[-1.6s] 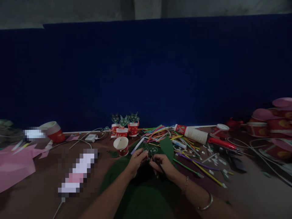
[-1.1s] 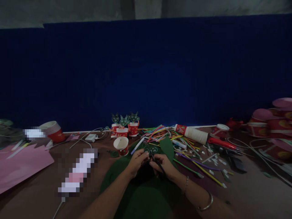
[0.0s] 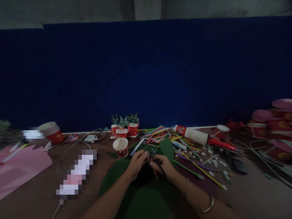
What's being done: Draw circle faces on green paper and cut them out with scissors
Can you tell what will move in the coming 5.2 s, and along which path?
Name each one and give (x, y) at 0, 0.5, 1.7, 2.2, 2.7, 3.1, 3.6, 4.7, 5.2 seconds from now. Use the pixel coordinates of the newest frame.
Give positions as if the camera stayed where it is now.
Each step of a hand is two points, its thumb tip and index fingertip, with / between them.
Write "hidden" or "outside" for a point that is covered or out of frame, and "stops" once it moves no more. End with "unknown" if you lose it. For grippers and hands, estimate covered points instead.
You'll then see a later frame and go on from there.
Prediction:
dark scissors: (153, 159) (153, 160) (153, 160) (153, 160) (153, 160) (152, 161) (152, 160) (160, 152) (163, 153)
left hand: (149, 152)/(148, 160) (148, 151)/(148, 158) (147, 150)/(144, 159) (147, 151)/(145, 158) (146, 150)/(144, 157) (147, 151)/(143, 158) (146, 152)/(142, 158) (143, 159)/(148, 160) (143, 149)/(141, 156)
right hand: (149, 164)/(153, 166) (148, 164)/(151, 165) (148, 165)/(152, 167) (148, 166)/(151, 167) (148, 165)/(151, 167) (148, 166)/(152, 168) (149, 167)/(153, 169) (164, 156)/(158, 148) (163, 152)/(160, 146)

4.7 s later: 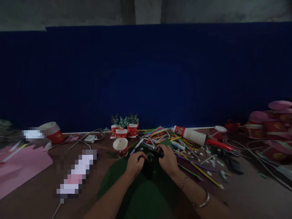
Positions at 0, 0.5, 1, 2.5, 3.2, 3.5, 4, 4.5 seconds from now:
dark scissors: (159, 152) (162, 153) (152, 165) (156, 157) (158, 153) (157, 155) (153, 160) (152, 159)
green paper piece with drawn faces: (150, 153) (149, 149) (138, 142) (145, 148) (148, 151) stops
left hand: (143, 159)/(147, 160) (143, 149)/(140, 156) (134, 145)/(135, 153) (144, 149)/(143, 152) (151, 155)/(150, 155) (150, 153)/(146, 156) (146, 151)/(144, 150) (148, 153)/(145, 153)
right hand: (163, 156)/(157, 148) (162, 152)/(159, 146) (147, 170)/(148, 170) (149, 158)/(149, 160) (151, 156)/(154, 159) (151, 156)/(154, 159) (147, 163)/(150, 163) (147, 163)/(150, 165)

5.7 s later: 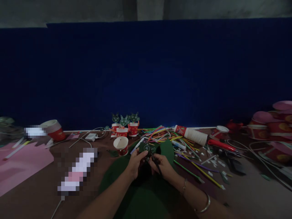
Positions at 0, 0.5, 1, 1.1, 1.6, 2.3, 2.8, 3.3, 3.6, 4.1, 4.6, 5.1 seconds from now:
left hand: (149, 152)/(146, 150) (147, 149)/(145, 150) (149, 151)/(147, 150) (148, 151)/(147, 150) (149, 151)/(146, 151) (149, 150)/(146, 157) (148, 150)/(145, 156) (149, 151)/(147, 156) (149, 151)/(147, 157) (148, 149)/(146, 155) (149, 152)/(148, 158) (148, 151)/(146, 158)

